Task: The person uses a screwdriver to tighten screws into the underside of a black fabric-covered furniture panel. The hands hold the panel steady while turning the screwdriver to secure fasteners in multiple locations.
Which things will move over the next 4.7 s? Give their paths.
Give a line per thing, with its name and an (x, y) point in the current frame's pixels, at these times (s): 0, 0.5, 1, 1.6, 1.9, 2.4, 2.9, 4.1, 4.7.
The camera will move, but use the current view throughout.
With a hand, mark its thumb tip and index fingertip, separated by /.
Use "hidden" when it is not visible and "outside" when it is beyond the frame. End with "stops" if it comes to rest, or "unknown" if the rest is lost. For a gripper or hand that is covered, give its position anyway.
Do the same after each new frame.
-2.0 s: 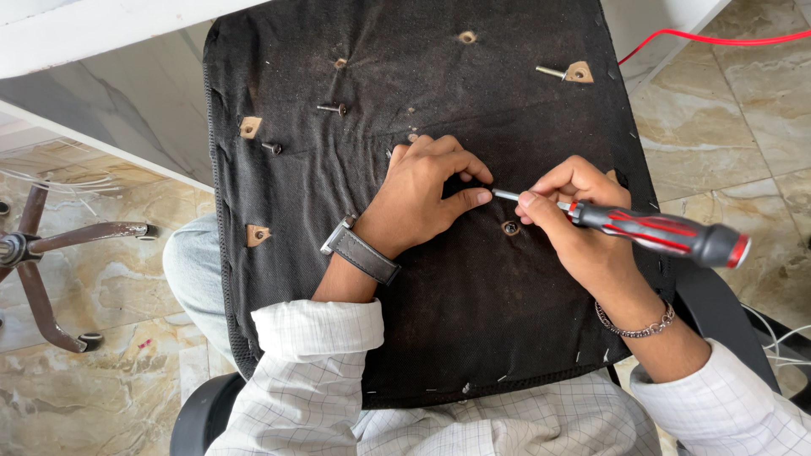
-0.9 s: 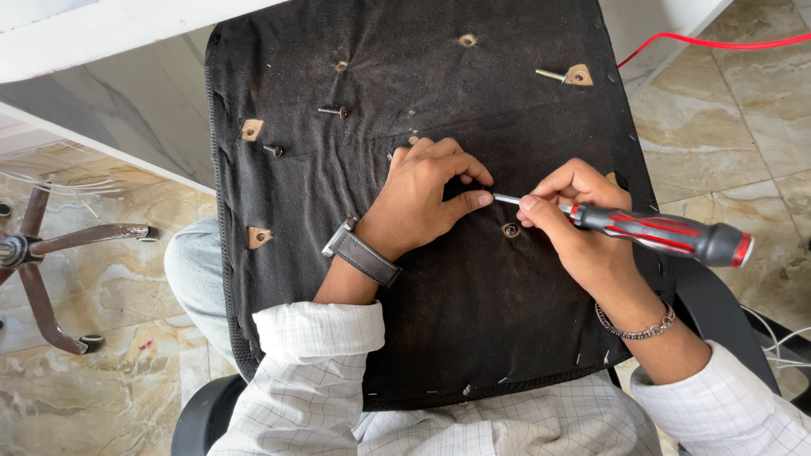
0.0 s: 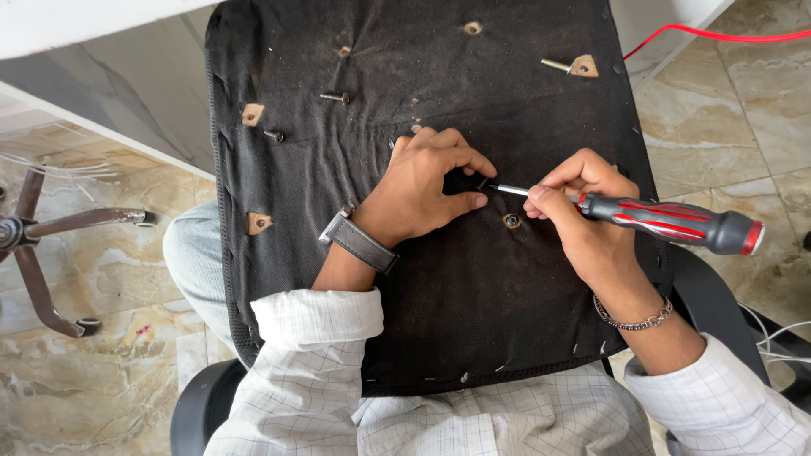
red and grey screwdriver: (640, 217) (640, 220) (582, 242) (392, 107) (361, 118) (415, 139) (413, 150) (404, 160) (373, 148)
dark metal screw: (483, 184) (463, 164) (345, 222) (343, 233) (351, 237) (355, 239) (349, 238) (347, 243) hidden
left hand: (485, 206)/(491, 178) (478, 176)/(469, 166) (358, 228)/(357, 215) (354, 245)/(344, 231) (359, 251)/(349, 237) (364, 252)/(352, 235) (364, 250)/(349, 229) (362, 252)/(351, 233) (355, 247)/(352, 238)
right hand: (537, 185)/(543, 190) (541, 185)/(550, 191) (513, 187)/(522, 178) (343, 158)/(358, 178) (329, 177)/(353, 189) (357, 193)/(372, 208) (350, 205)/(367, 219) (344, 216)/(359, 227) (334, 216)/(345, 214)

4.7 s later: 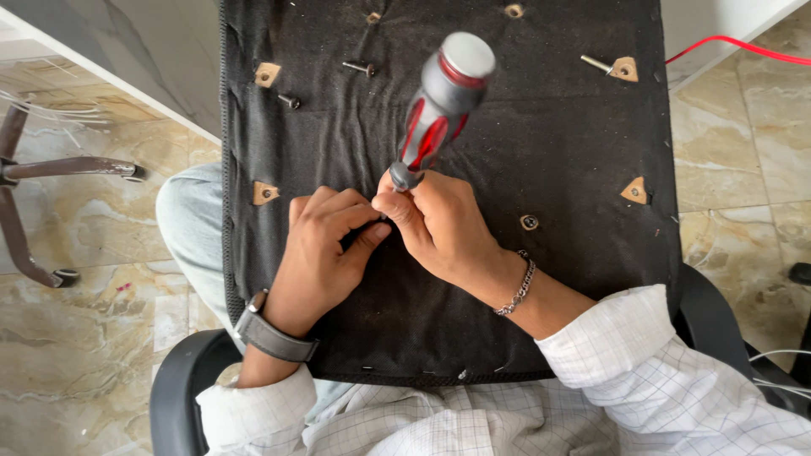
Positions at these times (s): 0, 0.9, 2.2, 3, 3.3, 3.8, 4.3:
red and grey screwdriver: (428, 127) (367, 109) (346, 135) (363, 124) (345, 142) (348, 151) (340, 145)
left hand: (387, 229)/(383, 219) (388, 229)/(369, 211) stops
right hand: (378, 194)/(386, 193) (373, 199)/(378, 197) (374, 203)/(369, 201) (373, 200)/(370, 197) (368, 211)/(374, 206) stops

